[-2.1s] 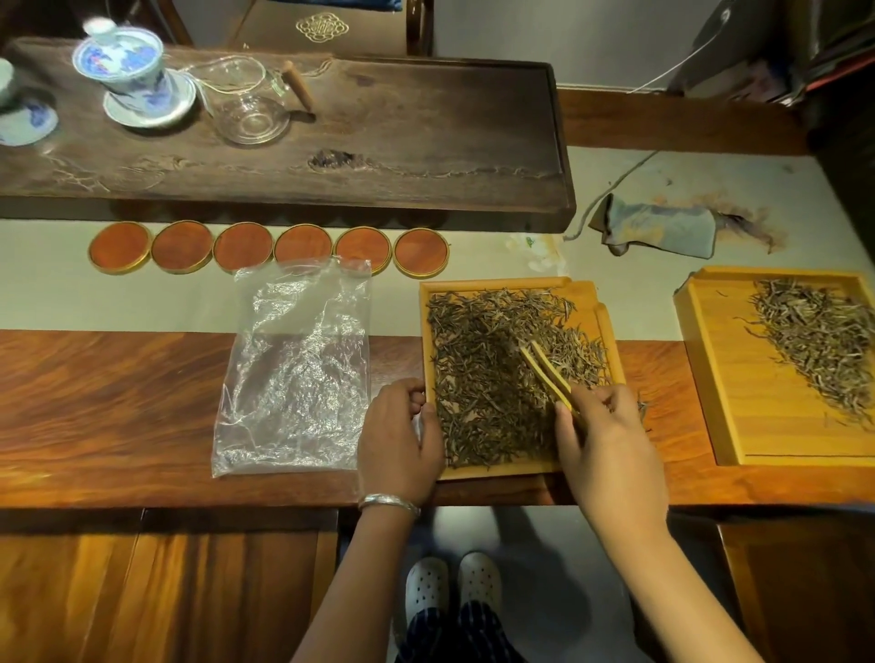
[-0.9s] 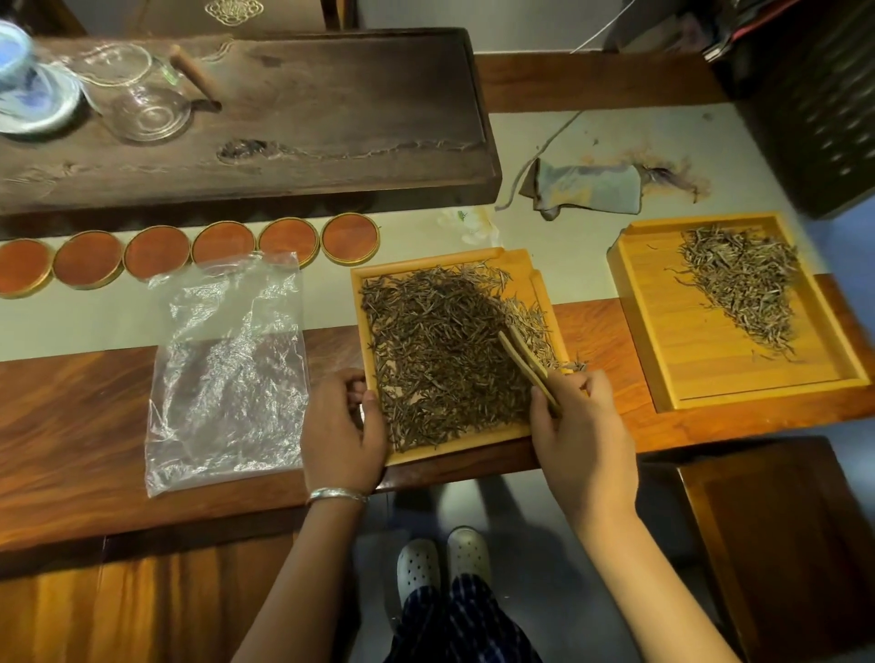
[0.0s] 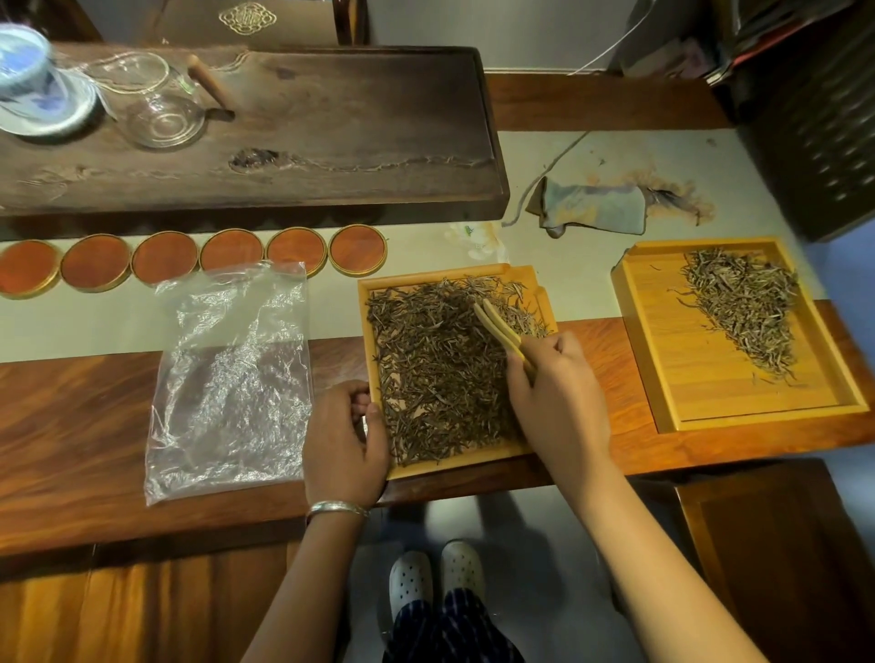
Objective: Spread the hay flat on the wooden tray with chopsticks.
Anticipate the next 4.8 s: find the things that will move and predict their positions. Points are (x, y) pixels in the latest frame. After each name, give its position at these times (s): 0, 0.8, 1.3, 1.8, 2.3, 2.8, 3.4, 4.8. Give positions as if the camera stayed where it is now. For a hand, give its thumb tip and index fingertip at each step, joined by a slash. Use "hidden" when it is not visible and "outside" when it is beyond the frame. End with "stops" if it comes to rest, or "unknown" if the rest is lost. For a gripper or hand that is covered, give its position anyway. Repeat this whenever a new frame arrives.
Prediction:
pair of bamboo chopsticks: (511, 342) (507, 348) (531, 337) (525, 364) (516, 437) (645, 444) (624, 444) (552, 362)
right hand: (516, 352)/(521, 355) (511, 359)/(517, 365) (536, 348)/(541, 341) (531, 380)/(534, 375) (523, 462)/(524, 444) (647, 464)/(660, 445) (626, 465)/(633, 453) (560, 380)/(562, 361)

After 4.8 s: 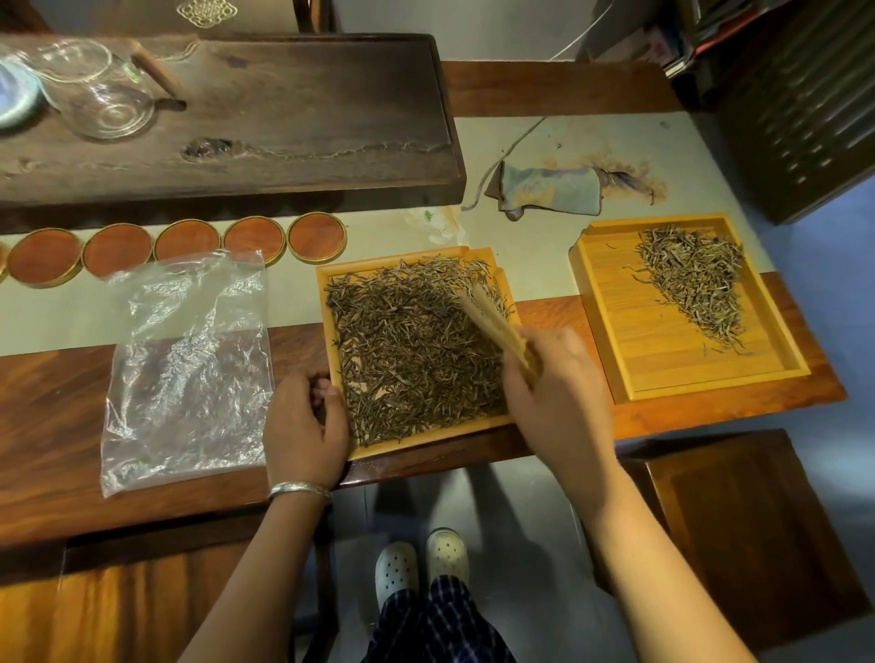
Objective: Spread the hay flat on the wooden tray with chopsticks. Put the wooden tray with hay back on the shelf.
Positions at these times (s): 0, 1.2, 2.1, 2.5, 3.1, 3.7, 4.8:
square wooden tray filled with hay: (422, 350) (422, 350) (422, 350) (422, 350) (429, 347) (431, 327) outside
pair of bamboo chopsticks: (502, 335) (574, 331) (574, 331) (574, 331) (574, 331) (574, 331) hidden
left hand: (331, 384)/(331, 383) (332, 385)/(331, 383) (331, 385)/(328, 385) (331, 384)/(329, 383) (335, 382)/(334, 378) (327, 355)/(331, 325) unknown
right hand: (512, 354)/(515, 335) (543, 379)/(540, 356) (487, 335)/(483, 325) (576, 328)/(554, 314) (527, 340)/(520, 316) (532, 326)/(531, 298) outside

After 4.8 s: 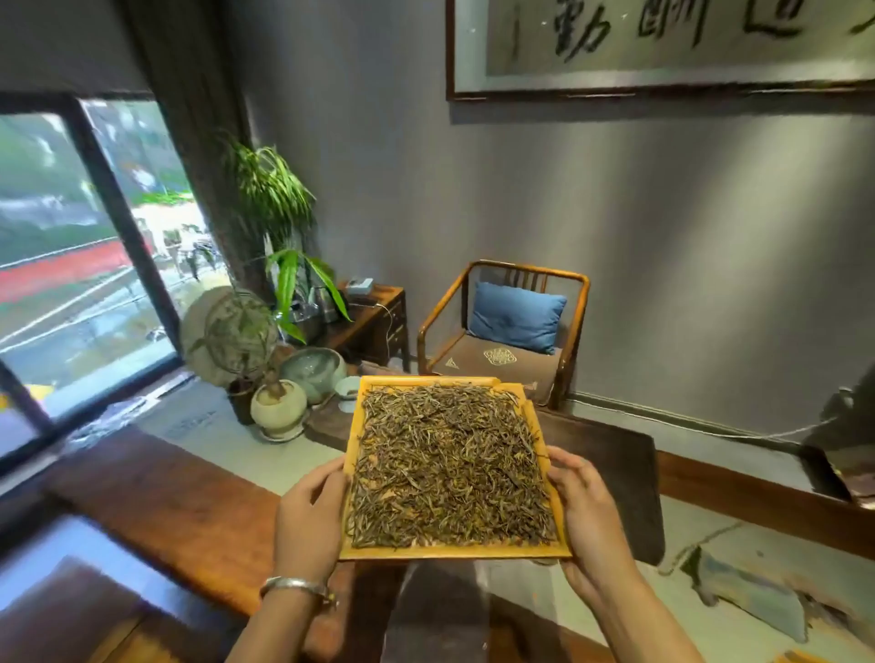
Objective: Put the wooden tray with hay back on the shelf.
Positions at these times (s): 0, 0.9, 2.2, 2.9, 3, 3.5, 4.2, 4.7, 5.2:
right hand: (548, 465)/(540, 449) outside unknown

